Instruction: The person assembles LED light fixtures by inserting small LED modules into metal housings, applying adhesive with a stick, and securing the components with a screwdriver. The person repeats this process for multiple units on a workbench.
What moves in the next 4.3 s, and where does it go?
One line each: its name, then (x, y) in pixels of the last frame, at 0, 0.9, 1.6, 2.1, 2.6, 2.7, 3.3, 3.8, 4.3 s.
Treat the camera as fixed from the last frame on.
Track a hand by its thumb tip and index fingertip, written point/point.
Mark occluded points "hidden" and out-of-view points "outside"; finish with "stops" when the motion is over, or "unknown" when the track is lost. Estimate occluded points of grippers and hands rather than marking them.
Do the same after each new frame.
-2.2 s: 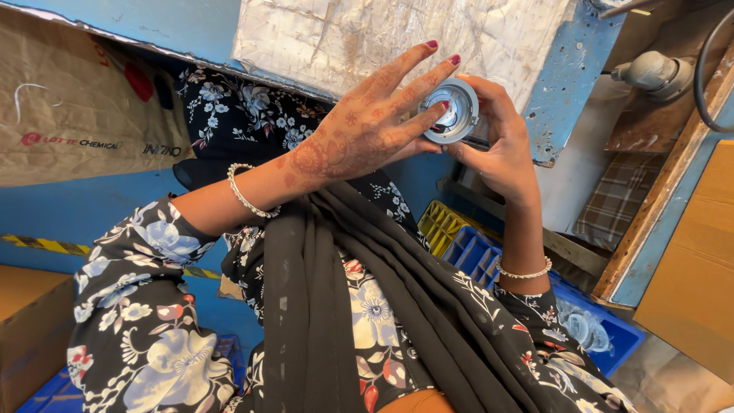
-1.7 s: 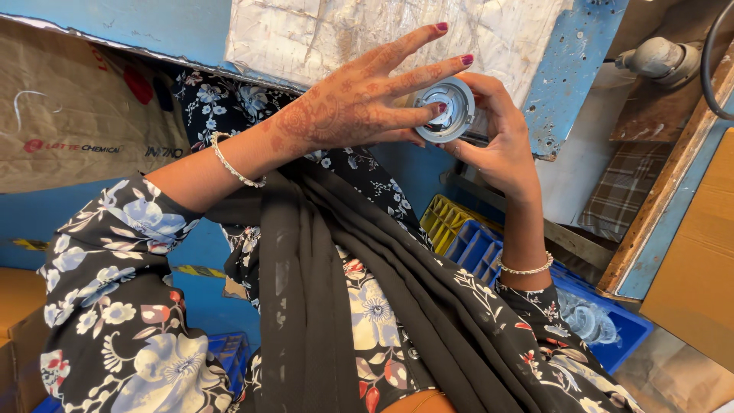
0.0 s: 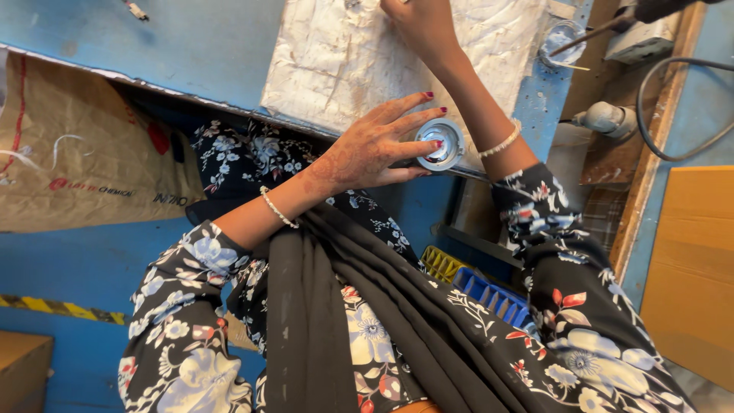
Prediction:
green and black electric screwdriver: (654, 9) (690, 26) (710, 39) (651, 71) (616, 89) (585, 99) (554, 113) (547, 114) (552, 106)

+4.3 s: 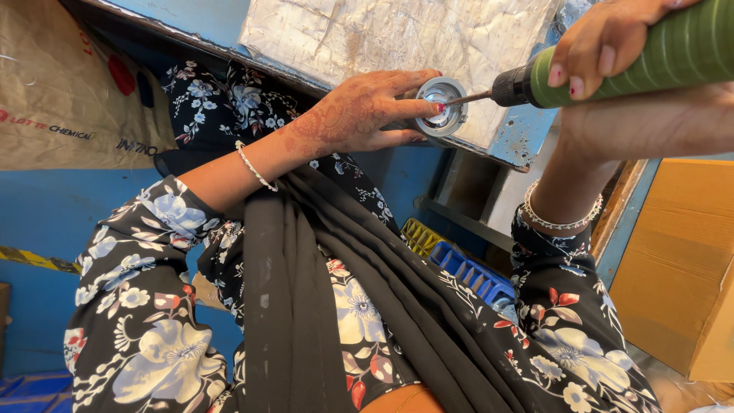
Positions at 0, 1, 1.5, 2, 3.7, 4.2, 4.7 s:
round grey LED housing with black fins and wire: (439, 107) (440, 82) (440, 82) (440, 82) (437, 79) (435, 93) (436, 92)
green and black electric screwdriver: (585, 71) outside (638, 32) (651, 62) (650, 65) (637, 68) (631, 70)
right hand: outside/(665, 17) outside outside outside/(730, 57) outside/(731, 75) stops

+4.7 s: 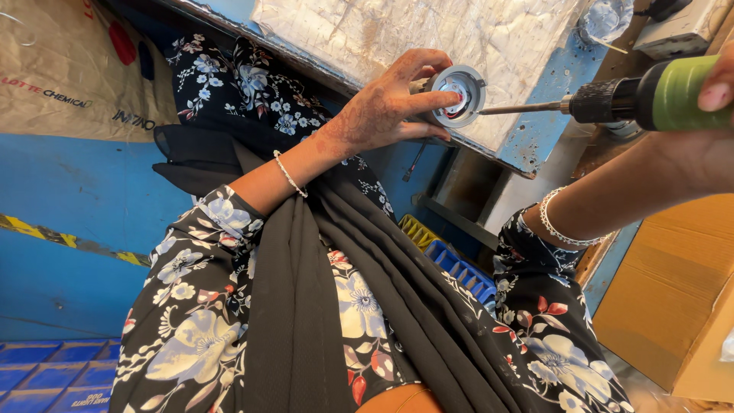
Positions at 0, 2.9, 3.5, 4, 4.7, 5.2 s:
green and black electric screwdriver: (647, 96) (630, 84) (593, 110) (567, 121) (564, 116) (557, 106)
left hand: (443, 141)/(459, 101) (435, 137)/(454, 104) (429, 137)/(440, 107) (428, 135)/(441, 104) (431, 132)/(440, 100) (428, 133)/(435, 102)
right hand: outside outside/(731, 99) outside/(688, 113) outside/(661, 110) (722, 157)/(657, 88) (723, 131)/(638, 65)

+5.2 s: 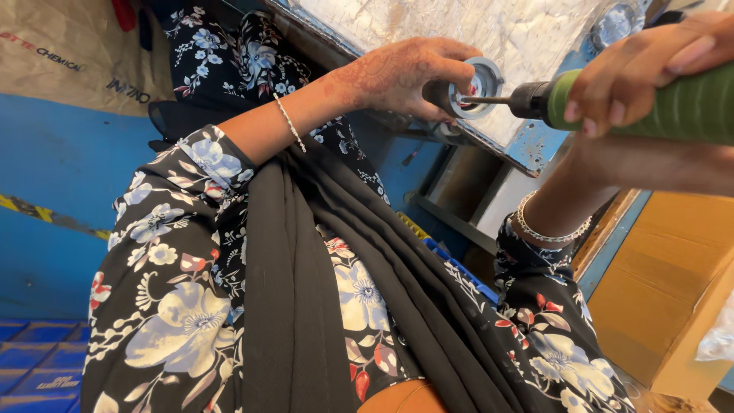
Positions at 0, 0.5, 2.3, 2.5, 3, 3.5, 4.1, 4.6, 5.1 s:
round grey LED housing with black fins and wire: (469, 88) (476, 83) (467, 84) (477, 69) (481, 65) (481, 36) (474, 37) stops
green and black electric screwdriver: (602, 103) hidden (712, 30) outside stops
left hand: (448, 125)/(460, 93) (454, 120)/(467, 82) (449, 121)/(481, 48) (487, 69)/(467, 17) (480, 100)/(485, 23) (468, 73)/(503, 28) (479, 83)/(495, 33) (475, 88)/(500, 28) (472, 93)/(496, 28)

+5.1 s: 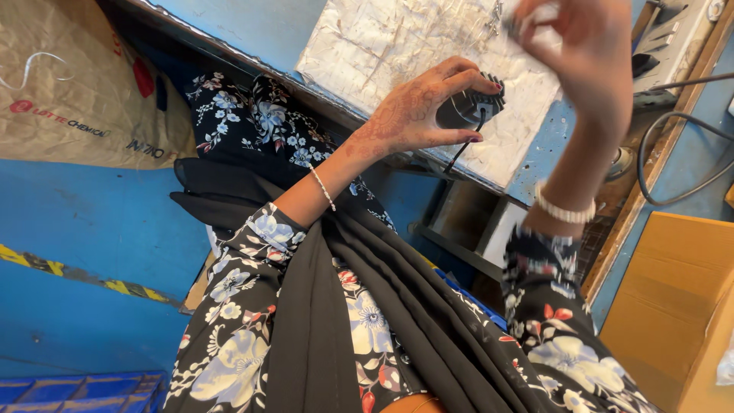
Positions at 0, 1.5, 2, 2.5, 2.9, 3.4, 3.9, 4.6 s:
round grey LED housing with black fins and wire: (474, 103) (475, 93) (474, 94) (473, 94) (480, 90) (478, 91) stops
green and black electric screwdriver: (702, 80) (702, 80) (702, 80) (702, 80) (702, 80) (702, 80) (702, 80) (720, 61)
small metal cable clamp plate: (513, 28) (487, 103) (486, 103) (483, 106) (490, 101) (490, 102) stops
left hand: (480, 144)/(492, 94) (481, 122)/(481, 103) (479, 122)/(479, 103) (479, 122)/(480, 102) (482, 118)/(483, 98) (482, 117)/(482, 98) (480, 121)/(480, 102) (479, 121)/(472, 105)
right hand: (506, 39)/(515, 18) (497, 37)/(506, 27) (516, 71)/(518, 62) (498, 108)/(500, 98) (495, 36)/(502, 15) (511, 37)/(516, 36) (485, 108)/(490, 97) (705, 75)/(706, 63)

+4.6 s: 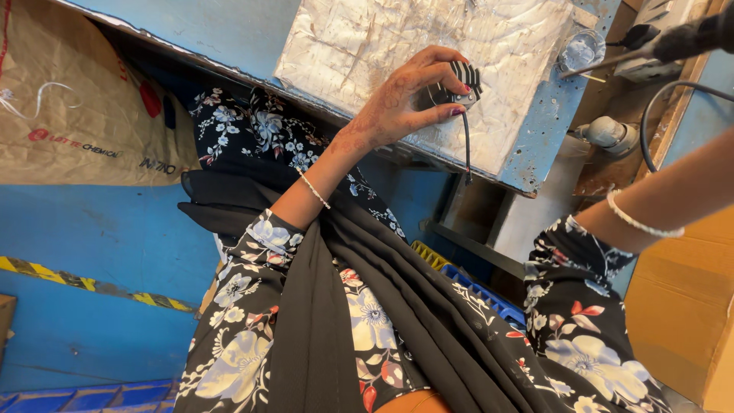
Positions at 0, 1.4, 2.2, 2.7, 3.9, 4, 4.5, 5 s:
green and black electric screwdriver: (697, 37) (584, 44) (574, 44) (573, 35) (575, 42) (589, 38) (600, 67) (594, 76)
left hand: (462, 116)/(454, 101) (453, 121)/(453, 99) (451, 124)/(455, 102) (449, 119)/(453, 98) (450, 125)/(453, 99) (450, 129)/(456, 95) (462, 132)/(476, 79) (464, 137)/(474, 81)
right hand: (688, 51)/(688, 39) outside/(678, 15) outside/(655, 18) outside/(674, 1) outside/(676, 5) outside/(698, 10) outside/(704, 41) outside/(706, 35)

